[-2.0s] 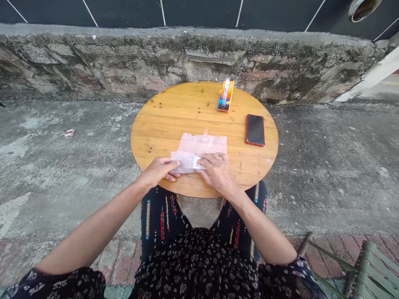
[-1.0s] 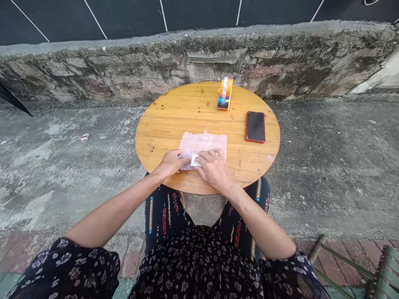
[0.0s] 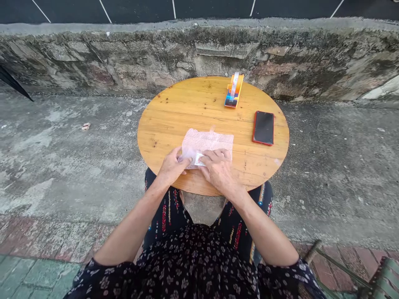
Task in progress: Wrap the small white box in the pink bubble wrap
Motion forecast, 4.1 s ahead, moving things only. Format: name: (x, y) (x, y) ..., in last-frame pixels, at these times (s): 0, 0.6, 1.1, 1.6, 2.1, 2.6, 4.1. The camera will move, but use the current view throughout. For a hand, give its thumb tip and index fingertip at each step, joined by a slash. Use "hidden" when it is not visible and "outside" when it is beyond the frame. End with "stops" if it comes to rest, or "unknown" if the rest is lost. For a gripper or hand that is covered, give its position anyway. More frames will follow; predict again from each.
pink bubble wrap sheet: (207, 147) (208, 146) (210, 146) (213, 145) (213, 145) (212, 146) (214, 151)
left hand: (192, 158)/(187, 148) (193, 155)/(195, 155) (200, 155)/(197, 154) (199, 157)/(199, 158) (201, 160)/(204, 162) (197, 167)/(206, 164) (201, 165)/(209, 165)
right hand: (199, 166)/(200, 161) (199, 166)/(200, 162) (200, 165)/(199, 161) (201, 162)/(201, 150) (206, 162)/(202, 147) (205, 165)/(205, 149) (224, 159)/(227, 150)

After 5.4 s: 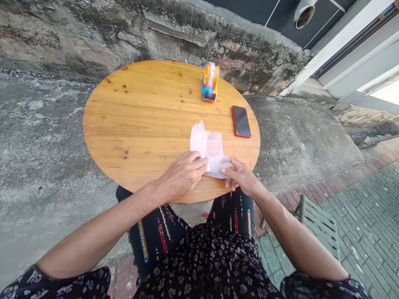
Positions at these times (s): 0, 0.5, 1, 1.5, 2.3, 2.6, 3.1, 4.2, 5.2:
right hand: (220, 169)/(220, 165) (215, 165)/(219, 173) (212, 163)/(218, 167) (213, 159)/(217, 163) (213, 167)/(211, 166) (217, 171)/(213, 163) (213, 163)/(220, 171) (214, 165)/(211, 164) (222, 163)/(221, 163)

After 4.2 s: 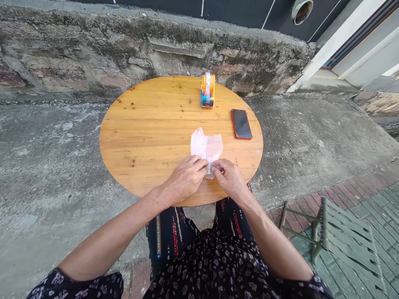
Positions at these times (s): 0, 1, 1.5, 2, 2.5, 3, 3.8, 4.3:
right hand: (213, 169)/(210, 168) (220, 166)/(220, 167) (219, 168)/(223, 171) (221, 167)/(225, 171) (221, 165)/(224, 158) (212, 162)/(213, 147) (209, 164)/(203, 151) (209, 171)/(202, 156)

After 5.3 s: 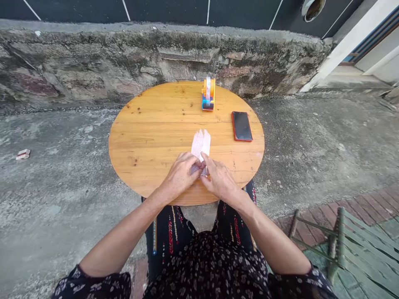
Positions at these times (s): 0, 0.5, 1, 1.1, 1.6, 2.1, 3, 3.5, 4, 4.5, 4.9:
pink bubble wrap sheet: (201, 149) (201, 154) (201, 152) (200, 152) (201, 153) (201, 153) (201, 154) (202, 155) (202, 155) (203, 156) (201, 160)
left hand: (200, 168)/(201, 169) (199, 169)/(200, 172) (199, 169)/(200, 172) (198, 168)/(201, 172) (201, 168)/(201, 172) (200, 168)/(201, 171) (201, 168)/(202, 171) (201, 167)/(202, 170) (200, 168)/(202, 171) (200, 170)/(203, 173) (201, 173)/(203, 177)
right hand: (203, 175)/(200, 154) (210, 150)/(200, 148) (212, 149)/(209, 152) (209, 150)/(206, 152) (203, 150)/(201, 153) (208, 152)/(201, 151) (201, 183)/(203, 158) (201, 178)/(203, 161) (202, 176)/(202, 161) (204, 179)/(201, 163) (204, 182)/(199, 168)

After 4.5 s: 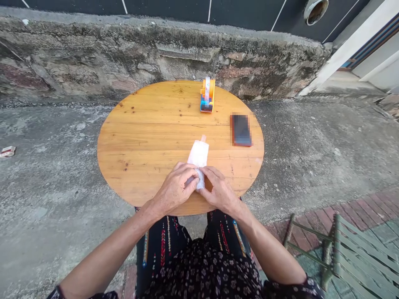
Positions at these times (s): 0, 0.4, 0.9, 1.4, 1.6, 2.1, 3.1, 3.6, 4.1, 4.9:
pink bubble wrap sheet: (198, 162) (196, 167) (195, 170) (193, 168) (193, 167) (193, 167) (192, 161) (192, 159) (191, 169) (191, 169)
small white box: hidden hidden hidden hidden hidden hidden (191, 159) (192, 158) (191, 169) (189, 169)
left hand: (195, 178)/(198, 182) (195, 182)/(198, 186) (189, 198)/(202, 176) (191, 187)/(199, 170) (191, 185)/(198, 169) (190, 184)/(197, 168) (189, 163)/(192, 156) (189, 153)/(191, 152) (184, 170)/(184, 159) (187, 174)/(188, 169)
right hand: (199, 186)/(196, 170) (199, 191)/(194, 176) (197, 187)/(193, 173) (195, 177)/(193, 174) (194, 174)/(195, 174) (195, 191)/(193, 166) (190, 167)/(189, 160) (190, 157)/(192, 153) (190, 170)/(187, 163) (191, 150)/(192, 152)

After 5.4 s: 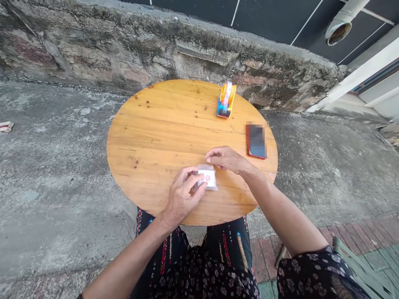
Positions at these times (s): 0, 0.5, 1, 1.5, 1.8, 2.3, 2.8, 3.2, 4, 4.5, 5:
right hand: (207, 161)/(207, 162) (207, 161)/(208, 164) (209, 163)/(210, 166) (210, 165)/(210, 169) (211, 167)/(209, 172) (211, 167)/(209, 172) (213, 171)/(209, 177) (213, 172)/(211, 177) (215, 175)/(208, 176) (212, 173)/(209, 178) (222, 169)/(211, 172)

